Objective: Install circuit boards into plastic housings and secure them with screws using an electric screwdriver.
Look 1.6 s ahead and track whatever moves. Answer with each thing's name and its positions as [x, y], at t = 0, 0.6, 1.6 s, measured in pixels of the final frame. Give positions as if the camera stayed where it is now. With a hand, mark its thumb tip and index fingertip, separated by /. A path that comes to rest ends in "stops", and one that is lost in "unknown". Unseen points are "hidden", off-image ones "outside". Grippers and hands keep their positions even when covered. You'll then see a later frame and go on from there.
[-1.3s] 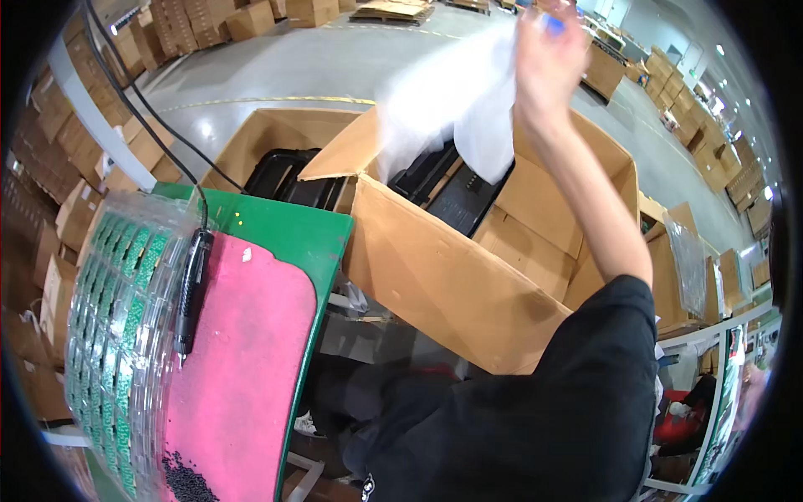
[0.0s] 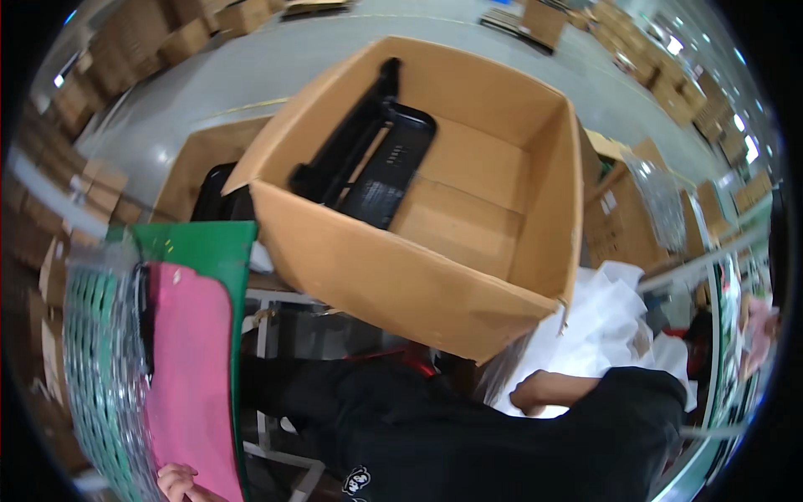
black plastic housing: [345, 136] [391, 115] [206, 405]
left hand: [187, 479]/[186, 468] outside [177, 431]/[166, 421]
right hand: [532, 415]/[522, 412] [359, 132]/[367, 137] [261, 298]/[246, 285]

